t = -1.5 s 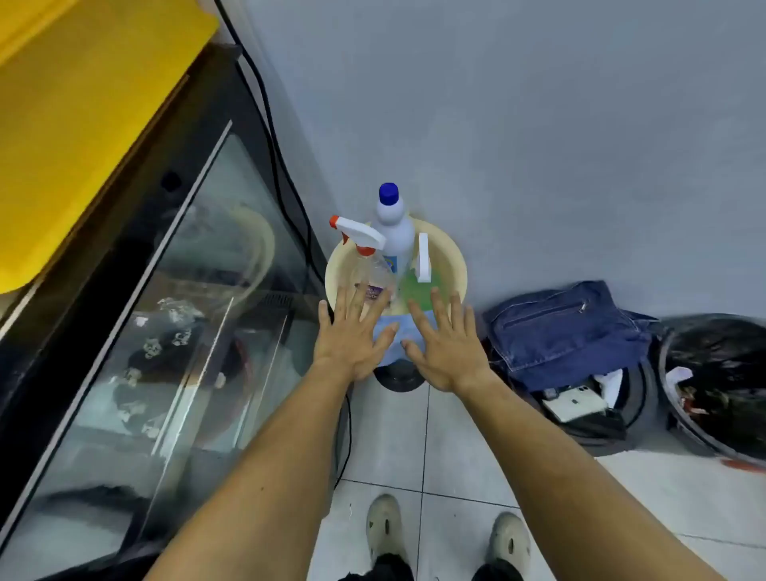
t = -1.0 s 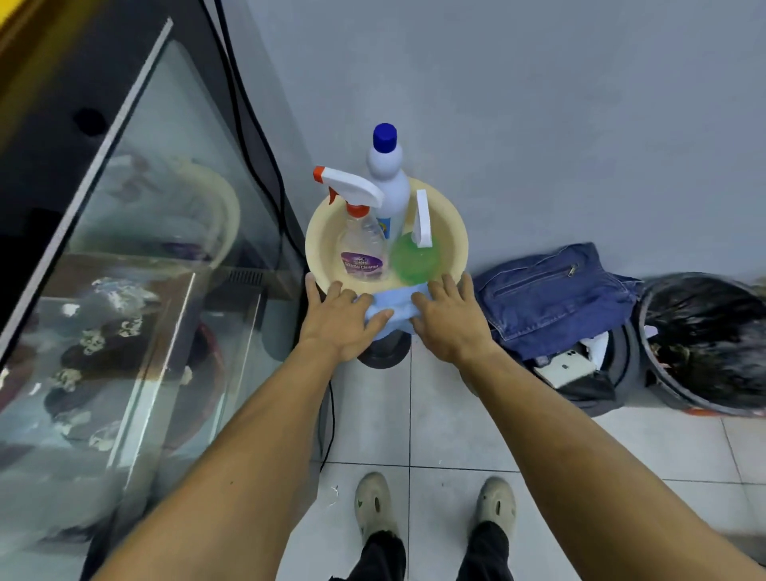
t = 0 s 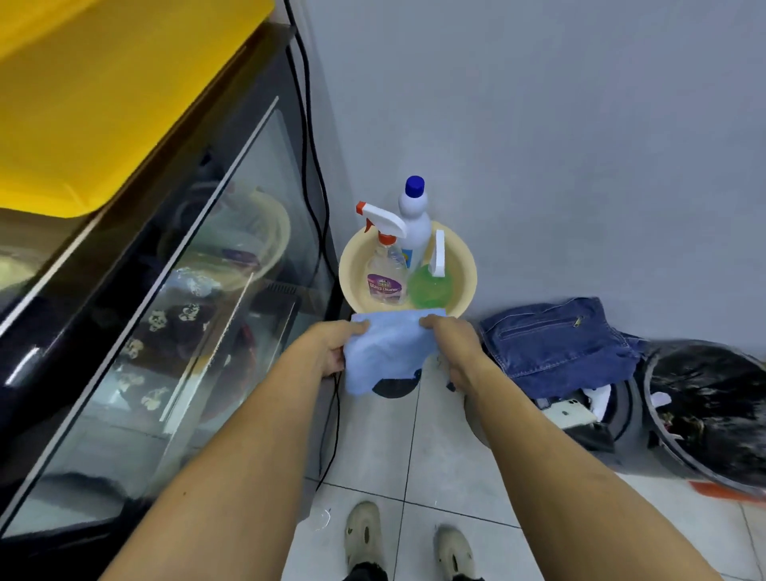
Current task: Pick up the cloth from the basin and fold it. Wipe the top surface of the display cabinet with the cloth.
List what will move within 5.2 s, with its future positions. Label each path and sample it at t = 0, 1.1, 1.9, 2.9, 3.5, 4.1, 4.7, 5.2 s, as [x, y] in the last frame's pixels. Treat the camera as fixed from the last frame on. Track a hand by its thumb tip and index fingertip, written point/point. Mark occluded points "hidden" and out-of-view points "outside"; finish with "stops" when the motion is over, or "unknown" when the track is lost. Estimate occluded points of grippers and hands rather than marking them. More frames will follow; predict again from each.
light blue cloth: [389, 346] [46, 383] hidden outside outside outside outside outside
left hand: [368, 327]/[369, 334] outside unknown
right hand: [425, 321]/[429, 322] [149, 236]/[104, 189] unknown

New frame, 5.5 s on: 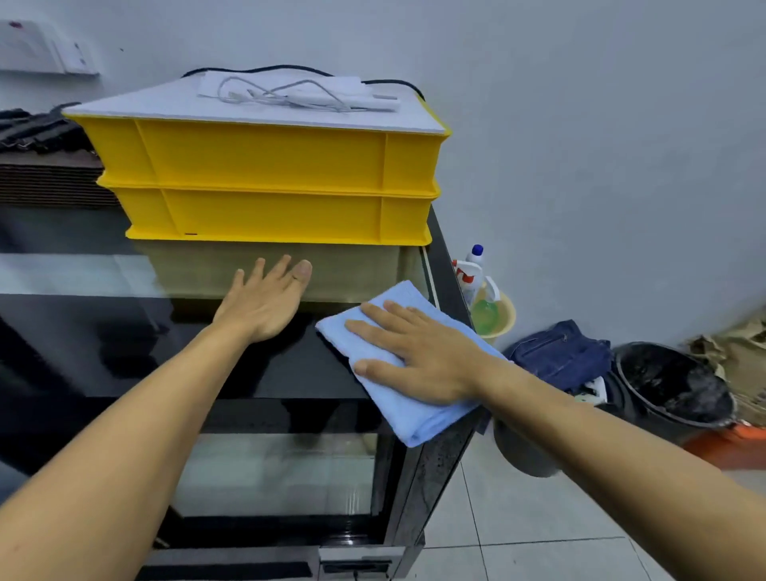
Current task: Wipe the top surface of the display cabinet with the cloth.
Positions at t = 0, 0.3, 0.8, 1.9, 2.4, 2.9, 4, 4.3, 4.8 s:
light blue cloth: [410, 359] [410, 288] [420, 288] [350, 304] [374, 290] [408, 299] [345, 342] [409, 297] [350, 350]
left hand: [306, 266]/[301, 257] [307, 268]/[303, 256] [282, 262]/[295, 254] [256, 259]/[270, 246] [257, 254]/[271, 246] [252, 258]/[267, 246] [249, 262]/[267, 244] [250, 268]/[262, 248] [228, 275]/[245, 255]
right hand: [360, 363]/[349, 317] [362, 274]/[377, 250] [378, 264]/[395, 246] [299, 288]/[325, 259] [328, 269]/[353, 248] [368, 271]/[380, 254] [298, 327]/[308, 290] [366, 274]/[389, 254] [302, 335]/[315, 297]

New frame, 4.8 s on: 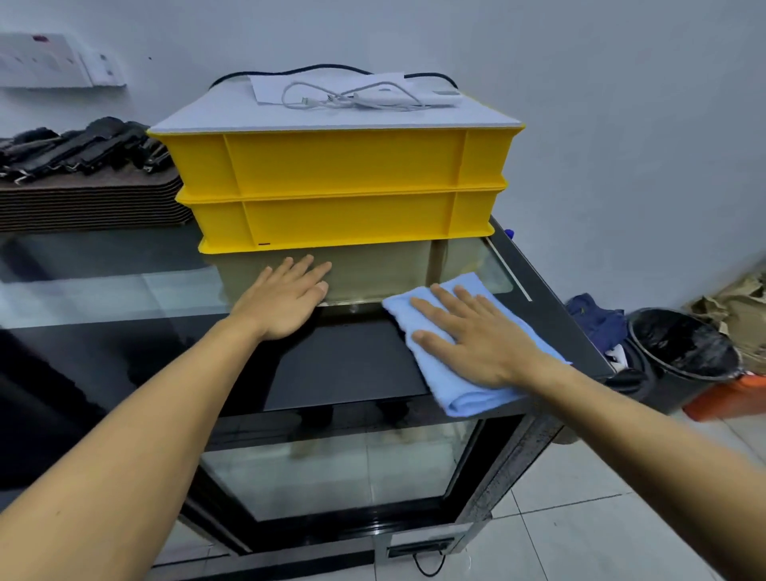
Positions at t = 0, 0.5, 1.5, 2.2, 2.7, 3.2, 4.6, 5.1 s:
light blue cloth: [467, 343] [387, 317] [388, 308] [327, 331] [356, 295] [477, 284] [368, 322] [242, 343]
left hand: [321, 282]/[327, 260] [317, 268]/[323, 255] [282, 273]/[286, 258] [267, 268]/[275, 253] [271, 264]/[272, 252] [271, 276]/[266, 255] [189, 274]/[199, 256] [178, 272]/[188, 251]
right hand: [422, 333]/[417, 295] [336, 310]/[345, 275] [335, 296]/[350, 266] [272, 319]/[283, 285] [308, 278]/[333, 253] [433, 266]/[453, 246] [320, 307]/[332, 277] [186, 340]/[198, 302]

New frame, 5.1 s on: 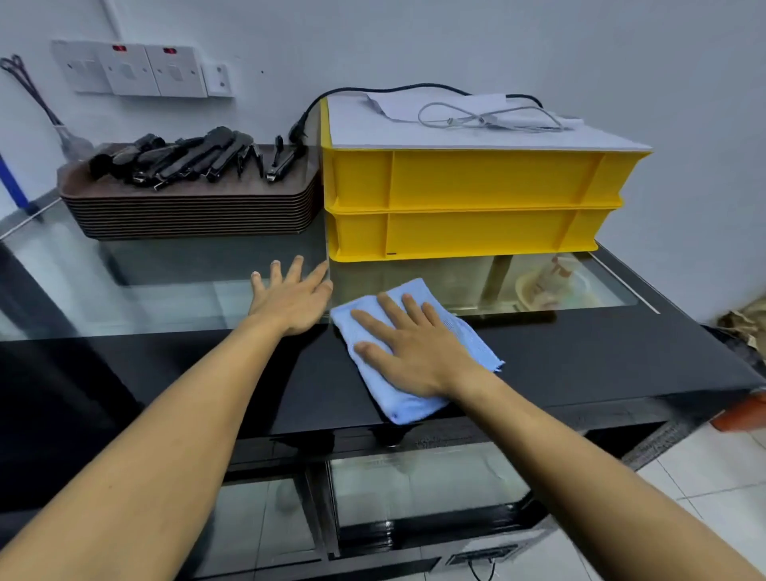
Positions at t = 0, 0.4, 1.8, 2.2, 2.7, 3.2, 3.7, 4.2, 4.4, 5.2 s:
light blue cloth: [410, 349] [472, 306] [495, 336] [393, 311] [477, 351] [397, 306] [340, 329] [440, 363] [450, 324] [411, 339]
left hand: [325, 279]/[324, 258] [309, 281]/[318, 264] [310, 288]/[298, 261] [304, 278]/[298, 260] [295, 282]/[296, 261] [297, 268]/[297, 261] [271, 279]/[284, 266] [266, 290]/[275, 269] [256, 293]/[267, 272] [241, 288]/[240, 265]
right hand: [363, 345]/[359, 309] [427, 288]/[438, 264] [454, 334]/[441, 300] [342, 302]/[355, 272] [432, 346]/[422, 311] [345, 292]/[361, 265] [281, 323]/[296, 288] [390, 354]/[394, 317] [398, 305]/[417, 281] [356, 329]/[370, 294]

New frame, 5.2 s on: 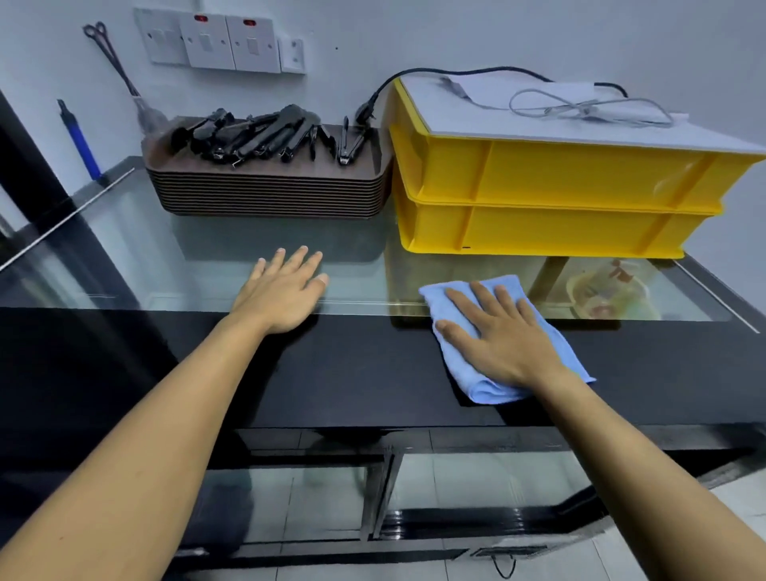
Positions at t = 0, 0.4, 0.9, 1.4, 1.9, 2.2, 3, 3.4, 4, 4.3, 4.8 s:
light blue cloth: [498, 339] [397, 318] [370, 272] [374, 260] [373, 254] [374, 256] [452, 299] [329, 336] [351, 327] [354, 374] [417, 300]
left hand: [320, 273]/[316, 249] [323, 264]/[313, 247] [284, 264]/[286, 240] [286, 263]/[285, 239] [284, 264]/[284, 240] [284, 264]/[284, 242] [283, 266]/[283, 243] [255, 263]/[268, 246] [255, 266]/[266, 245] stops
right hand: [444, 325]/[451, 288] [338, 316]/[340, 278] [330, 261]/[332, 237] [340, 242]/[355, 226] [341, 237]/[355, 223] [341, 244]/[355, 226] [408, 275]/[437, 258] [268, 331]/[291, 291] [290, 312]/[320, 280] [300, 370]/[314, 322] [368, 276]/[399, 258]

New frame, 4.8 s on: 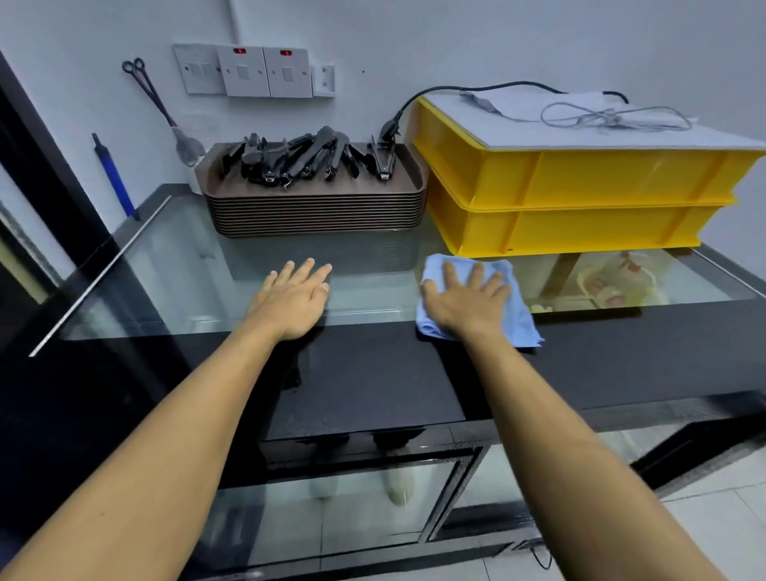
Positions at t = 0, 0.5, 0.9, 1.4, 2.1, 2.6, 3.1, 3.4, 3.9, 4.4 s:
light blue cloth: [476, 302] [381, 285] [424, 265] [350, 281] [460, 329] [413, 332] [415, 330] [454, 335] [510, 312] [479, 349]
left hand: [320, 281]/[325, 261] [322, 273]/[308, 258] [264, 273]/[267, 258] [243, 272]/[250, 256] [260, 284]/[249, 262] [281, 290]/[268, 267] [285, 289]/[276, 266] [307, 297]/[307, 272] [308, 297]/[306, 272] [299, 289]/[303, 272]
right hand: [430, 283]/[451, 264] [338, 283]/[339, 258] [390, 251]/[401, 234] [305, 275]/[314, 253] [418, 308]/[424, 288] [357, 321]/[364, 293] [369, 316]/[364, 289] [405, 318]/[410, 291] [464, 285]/[479, 271] [425, 333]/[429, 308]

